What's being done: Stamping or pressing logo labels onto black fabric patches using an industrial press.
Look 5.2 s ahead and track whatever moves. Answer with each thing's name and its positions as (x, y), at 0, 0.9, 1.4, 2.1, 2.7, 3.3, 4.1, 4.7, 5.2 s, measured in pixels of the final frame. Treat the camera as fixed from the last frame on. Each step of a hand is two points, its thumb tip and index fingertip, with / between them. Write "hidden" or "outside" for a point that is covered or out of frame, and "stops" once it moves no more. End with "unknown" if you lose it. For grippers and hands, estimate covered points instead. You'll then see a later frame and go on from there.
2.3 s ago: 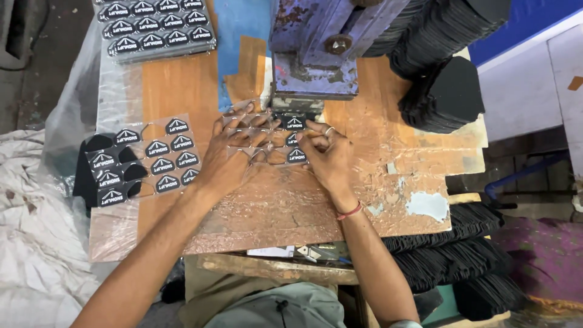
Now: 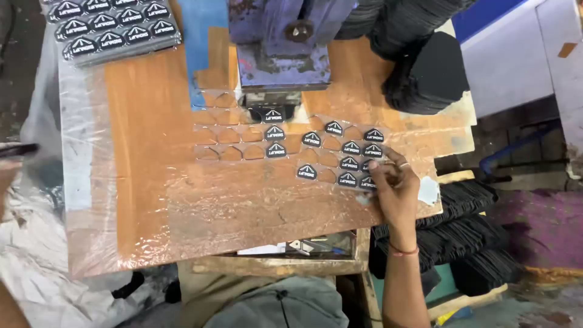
clear logo label sheet (fuller): (342, 155) (388, 168) (388, 168) (388, 168) (384, 168) (267, 141) (309, 94) (311, 92) (312, 90)
clear logo label sheet (mostly used): (241, 126) (172, 191) (105, 202) stops
black fabric patch: (271, 112) (155, 138) (116, 148) stops
black fabric patch: hidden (430, 73) (281, 164) (257, 115) (265, 108) (270, 112) (256, 117) (263, 113) (258, 114)
right hand: (372, 168)/(381, 152) (449, 106)/(457, 88) (294, 228)/(304, 178) (282, 147)/(286, 114) (373, 167)/(399, 142) (313, 152)/(306, 140) (334, 85)/(335, 75) (334, 85)/(333, 75) (336, 91)/(336, 75)

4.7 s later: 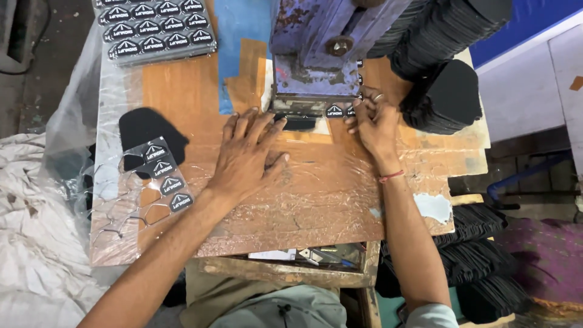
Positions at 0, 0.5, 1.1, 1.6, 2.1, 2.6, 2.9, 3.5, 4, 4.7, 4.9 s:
clear logo label sheet (fuller): (333, 105) (336, 102) (332, 112) (332, 112) (332, 112) (332, 112) (320, 103) (157, 149) (137, 147) stops
clear logo label sheet (mostly used): (141, 190) (141, 190) (219, 229) (240, 226) (361, 187) (385, 189) (399, 188) (399, 188) (399, 188) (399, 188) (413, 192)
black fabric patch: (151, 139) (151, 139) (224, 195) (263, 175) (220, 174) hidden hidden hidden hidden hidden hidden
black fabric patch: (297, 122) (294, 123) (294, 123) (294, 123) (294, 123) (294, 123) (282, 115) (112, 171) (101, 172) stops
left hand: (286, 158)/(281, 120) (280, 157)/(271, 121) (223, 201)/(211, 175) (271, 165)/(271, 159) (219, 177)/(197, 129) (162, 131)/(119, 93) (283, 117)/(266, 67) (131, 198)/(93, 149) (280, 149)/(264, 103) (280, 156)/(273, 121) (279, 157)/(274, 122)
right hand: (356, 100)/(355, 90) (358, 106)/(359, 91) (304, 217)/(304, 201) (269, 227)/(268, 222) (413, 173)/(413, 171) (437, 184)/(445, 173) (442, 161)/(466, 143) (420, 166)/(432, 166) (299, 164)/(303, 122) (323, 175)/(329, 149) (428, 209)/(449, 202)

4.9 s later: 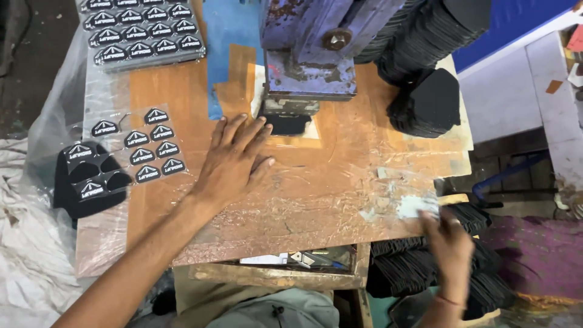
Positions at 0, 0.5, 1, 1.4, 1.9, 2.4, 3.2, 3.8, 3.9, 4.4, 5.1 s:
clear logo label sheet (fuller): (126, 155) (126, 155) (126, 155) (126, 155) (126, 155) (126, 155) (247, 186) (329, 175) (341, 174) (393, 167) (402, 193)
clear logo label sheet (mostly used): (405, 196) (205, 164) (252, 121) (255, 120) (259, 120) (260, 125) (260, 125) (260, 125) (260, 125) (260, 125) (241, 140)
black fabric patch: (88, 181) (88, 181) (88, 181) (88, 181) (88, 181) (88, 181) (235, 198) (242, 168) (226, 160) hidden hidden
black fabric patch: (286, 124) (288, 128) (288, 128) (288, 128) (288, 128) (288, 128) (288, 128) (288, 128) (288, 128) (288, 128) (246, 113)
left hand: (272, 162)/(267, 127) (269, 163)/(267, 129) (268, 158)/(267, 127) (268, 158)/(268, 127) (270, 159)/(269, 126) (240, 160)/(231, 128) (245, 214)/(227, 170) (241, 178)/(227, 142) (230, 171)/(209, 132) (105, 143)/(59, 121) (235, 137)/(216, 80)
right hand: (420, 212)/(440, 205) (277, 160)/(267, 146) (301, 146)/(303, 127) (298, 150)/(300, 129) (299, 150)/(300, 129) (303, 169)/(305, 159) (275, 199)/(272, 173) (274, 222)/(268, 213) (307, 248)/(286, 252) (415, 179)/(421, 170) (440, 134)/(453, 113)

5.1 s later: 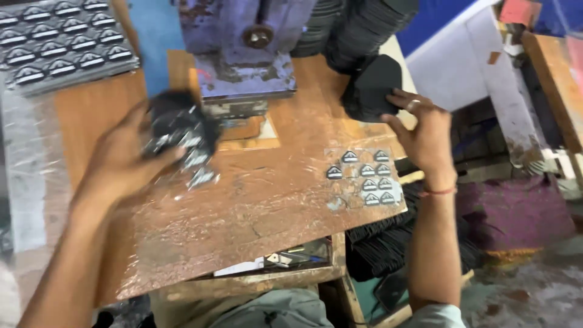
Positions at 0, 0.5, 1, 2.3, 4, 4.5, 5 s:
clear logo label sheet (fuller): (360, 179) (360, 179) (360, 179) (233, 137) (237, 120) stops
clear logo label sheet (mostly used): (178, 155) (53, 208) (53, 208) (53, 208) hidden (201, 197) (301, 238)
black fabric patch: (180, 126) (65, 178) (65, 178) (65, 178) hidden (180, 178) (220, 160)
black fabric patch: (378, 85) (242, 167) (231, 132) (241, 124) stops
left hand: (184, 151)/(152, 95) (122, 178)/(56, 143) (232, 166)/(217, 131) (215, 162)/(217, 132) unknown
right hand: (384, 116)/(392, 94) (262, 230)/(269, 184) (251, 164)/(255, 134) (267, 135)/(270, 123) unknown

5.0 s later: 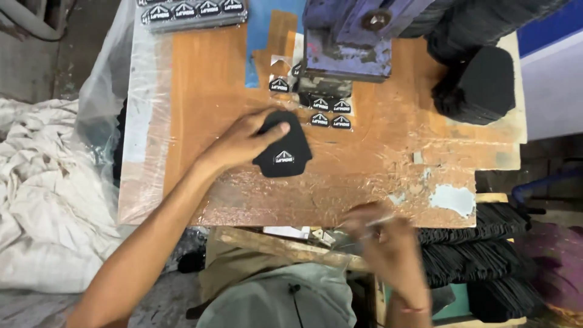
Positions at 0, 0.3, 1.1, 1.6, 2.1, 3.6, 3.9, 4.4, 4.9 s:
clear logo label sheet (fuller): (312, 96) (312, 96) (306, 115) (216, 148) (173, 148) stops
clear logo label sheet (mostly used): (342, 239) (382, 193) (417, 197) (417, 197) (417, 197) (255, 103) (288, 92) (287, 92) (283, 95)
black fabric patch: (282, 146) (190, 157) hidden hidden hidden hidden hidden hidden hidden
black fabric patch: (323, 102) (323, 102) (312, 109) (202, 126) (168, 128) stops
black fabric patch: hidden hidden hidden (483, 91) (310, 132) (321, 112) stops
left hand: (287, 128)/(290, 116) (190, 172)/(168, 123) (308, 117)/(305, 76) (215, 155)/(202, 108) (215, 134)/(188, 83) (298, 144)/(301, 126) (295, 149)/(294, 114) (296, 145)/(297, 110) (295, 143)/(297, 110)
right hand: (357, 231)/(353, 220) (418, 172)/(420, 165) (459, 176)/(476, 164) (514, 121)/(508, 117) (305, 201)/(324, 154) (298, 128)/(294, 111) (330, 117)/(335, 104) (326, 123)/(327, 116) (324, 126)/(326, 118)

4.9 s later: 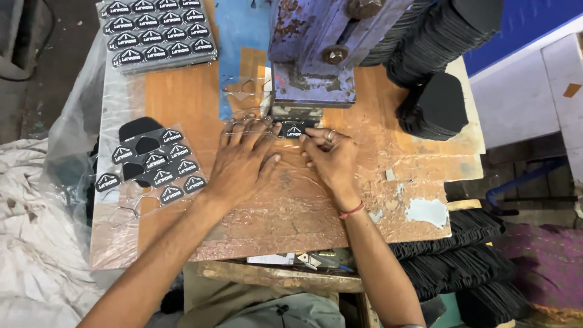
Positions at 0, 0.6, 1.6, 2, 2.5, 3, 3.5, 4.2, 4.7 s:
clear logo label sheet (fuller): (152, 169) (152, 169) (274, 193) (254, 227) (309, 205) (373, 188) (407, 194) stops
clear logo label sheet (mostly used): (262, 111) (264, 110) (271, 108) (271, 108) (271, 108) (271, 108) (267, 110) (145, 139) (138, 153)
black fabric patch: (146, 149) (146, 149) (260, 176) (250, 167) (253, 170) hidden hidden hidden hidden
black fabric patch: (295, 128) (295, 128) (295, 128) (295, 128) (295, 128) (295, 128) (294, 122) (159, 139) (155, 146)
black fabric patch: (442, 102) (442, 102) (442, 102) (442, 102) (442, 102) (442, 102) (442, 102) (299, 185) (295, 128)
left hand: (277, 157)/(277, 125) (278, 160)/(277, 126) (273, 190)/(261, 154) (256, 174)/(238, 144) (258, 194)/(237, 135) (85, 168)/(46, 161) (262, 129)/(277, 107) (197, 187)/(159, 135) (280, 158)/(277, 123)
right hand: (305, 138)/(306, 130) (304, 141)/(305, 132) (288, 189)/(298, 168) (270, 212)/(268, 210) (347, 196)/(343, 196) (405, 184)/(416, 171) (458, 156)/(492, 135) (297, 247)/(315, 201) (302, 163)/(310, 126)

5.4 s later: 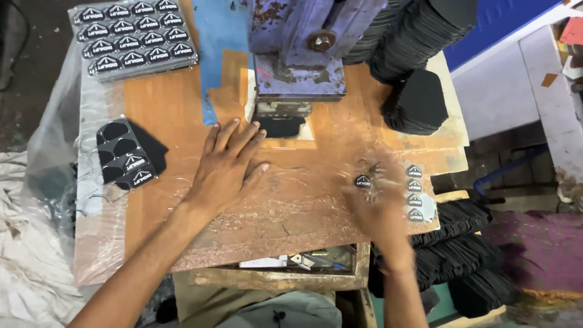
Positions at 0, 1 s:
clear logo label sheet (fuller): (390, 190) (267, 115)
right hand: (342, 187)/(361, 171) (304, 133)/(309, 113)

